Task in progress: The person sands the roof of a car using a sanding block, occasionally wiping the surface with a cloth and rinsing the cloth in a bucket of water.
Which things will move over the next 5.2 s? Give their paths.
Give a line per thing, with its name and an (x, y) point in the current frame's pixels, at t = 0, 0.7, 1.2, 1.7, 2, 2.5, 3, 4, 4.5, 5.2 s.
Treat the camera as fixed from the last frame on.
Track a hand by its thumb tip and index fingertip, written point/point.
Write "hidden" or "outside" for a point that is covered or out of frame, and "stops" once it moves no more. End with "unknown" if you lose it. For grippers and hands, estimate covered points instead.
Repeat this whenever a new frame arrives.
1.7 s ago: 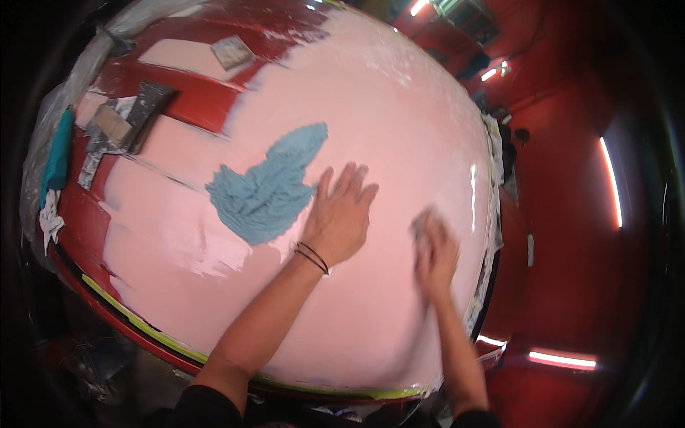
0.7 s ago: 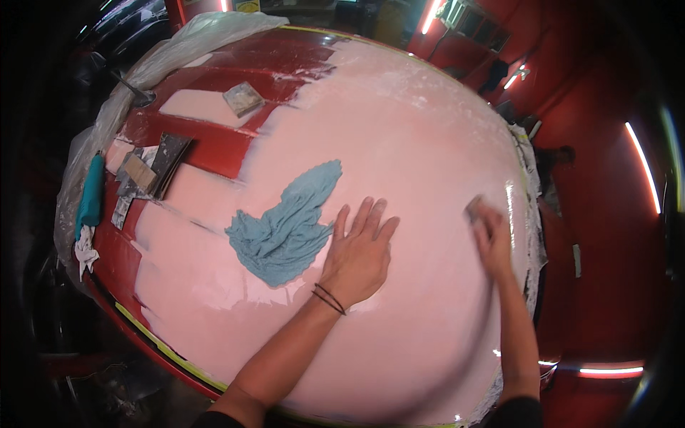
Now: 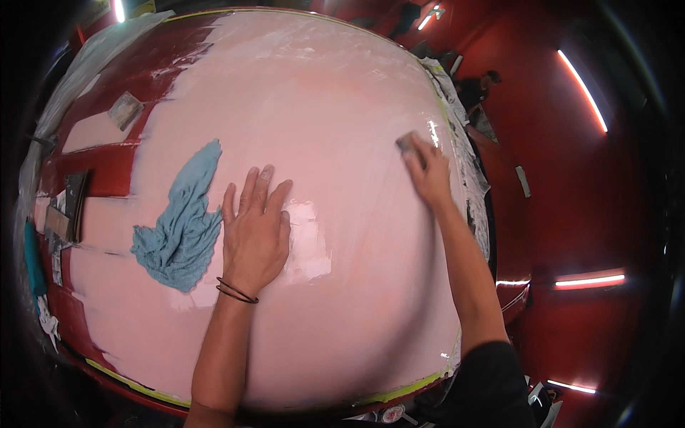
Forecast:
brown sanding block: (411, 153) (435, 158) (403, 254) (348, 191) (447, 153) (420, 198) (400, 294) (424, 265) (452, 169) (447, 187)
left hand: (271, 215)/(278, 184) (275, 216)/(280, 186) (266, 215)/(270, 184) (264, 213)/(270, 182) (284, 210)/(292, 178) (268, 210)/(276, 180) (275, 197)/(270, 164) (270, 199)/(256, 163) unknown
right hand: (399, 163)/(404, 144) (426, 165)/(432, 149) (403, 270)/(404, 242) (358, 200)/(359, 167) (441, 152)/(451, 143) (412, 206)/(418, 183) (389, 304)/(406, 276) (420, 278)/(437, 262) (448, 170)/(459, 163) (444, 190)/(457, 177)

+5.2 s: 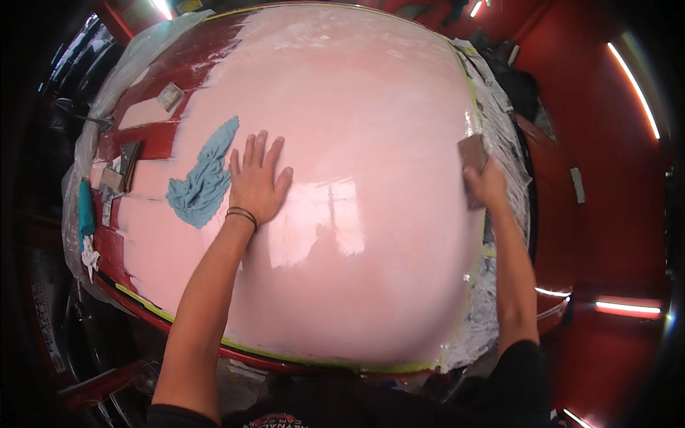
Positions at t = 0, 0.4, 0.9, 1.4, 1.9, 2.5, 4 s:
brown sanding block: (474, 170) (491, 184) (436, 281) (446, 175) (449, 116) (431, 118) (486, 131)
right hand: (469, 173)/(487, 161) (482, 185)/(500, 173) (436, 281)/(449, 265) (445, 180)/(457, 159) (447, 119)/(454, 102) (430, 122)/(445, 102) (465, 135)/(483, 123)

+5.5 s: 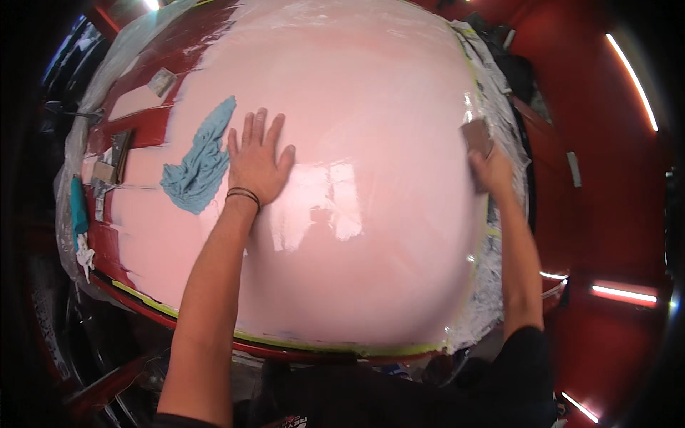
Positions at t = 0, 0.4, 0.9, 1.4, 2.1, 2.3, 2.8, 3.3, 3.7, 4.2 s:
brown sanding block: (478, 153) (464, 216) (432, 303) (469, 203) (443, 155) (395, 229) (397, 144) (437, 93) (404, 220) (415, 216)
right hand: (468, 157)/(485, 144) (459, 217)/(482, 202) (430, 299)/(448, 284) (461, 210)/(482, 195) (433, 166)/(451, 145) (399, 230)/(415, 198) (392, 157)/(408, 127) (428, 99)/(445, 80) (399, 225)/(422, 195) (408, 226)/(432, 201)

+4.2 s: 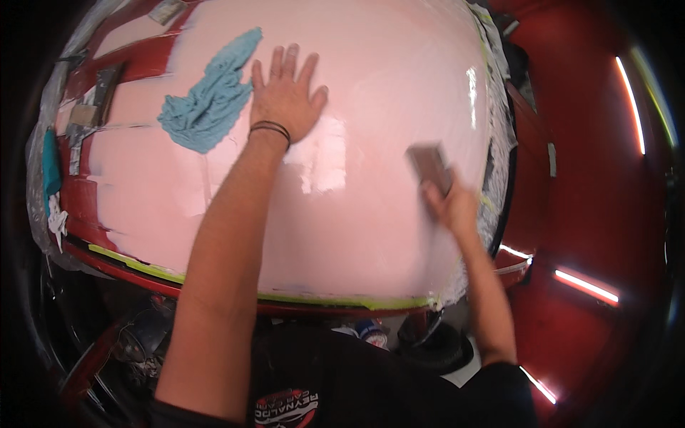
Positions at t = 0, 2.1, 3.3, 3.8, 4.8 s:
brown sanding block: (432, 178) (429, 147) (484, 119) (512, 117) (437, 256)
right hand: (425, 186)/(449, 167) (436, 149)/(451, 126) (477, 122)/(489, 115) (500, 111)/(511, 107) (438, 250)/(457, 234)

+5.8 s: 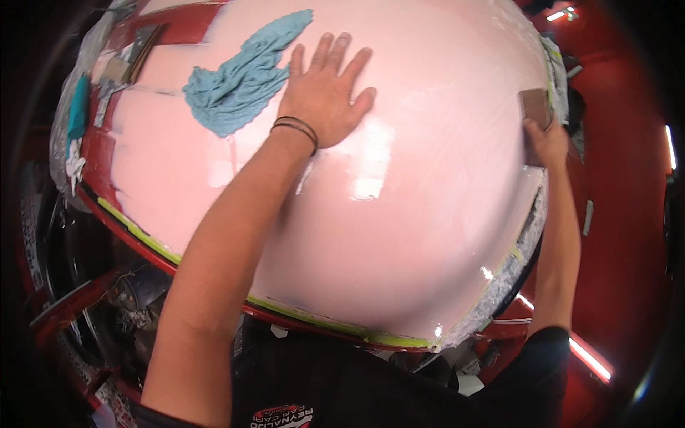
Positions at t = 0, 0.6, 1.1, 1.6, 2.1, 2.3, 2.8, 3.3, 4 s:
brown sanding block: (536, 125) (486, 94) (442, 171) (514, 89) (539, 104) (524, 124) (548, 135) (495, 199) (492, 237)
left hand: (366, 90)/(366, 49) (368, 91)/(363, 49) (363, 93)/(358, 52) (365, 92)/(361, 50) (369, 90)/(370, 48) (361, 87)/(361, 47) (365, 90)/(368, 49) (352, 91)/(353, 50) (353, 89)/(354, 49)
right hand: (526, 123)/(544, 118) (483, 101)/(502, 85) (445, 174)/(469, 144) (505, 92)/(520, 85) (527, 101)/(547, 96) (512, 124)/(532, 118) (533, 129)/(551, 124) (490, 200)/(515, 188) (484, 236)/(502, 225)

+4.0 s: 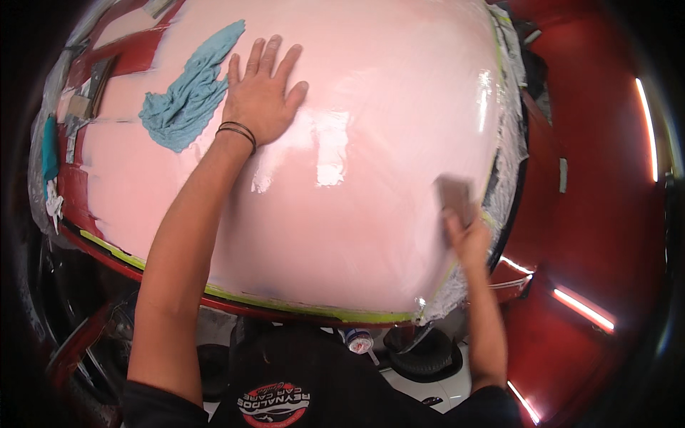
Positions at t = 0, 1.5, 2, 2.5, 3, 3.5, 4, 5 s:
brown sanding block: (457, 209) (424, 240) stops
light blue cloth: (189, 95) (189, 95) (189, 95) (189, 95) (189, 95) (189, 95) (189, 95) (317, 32)

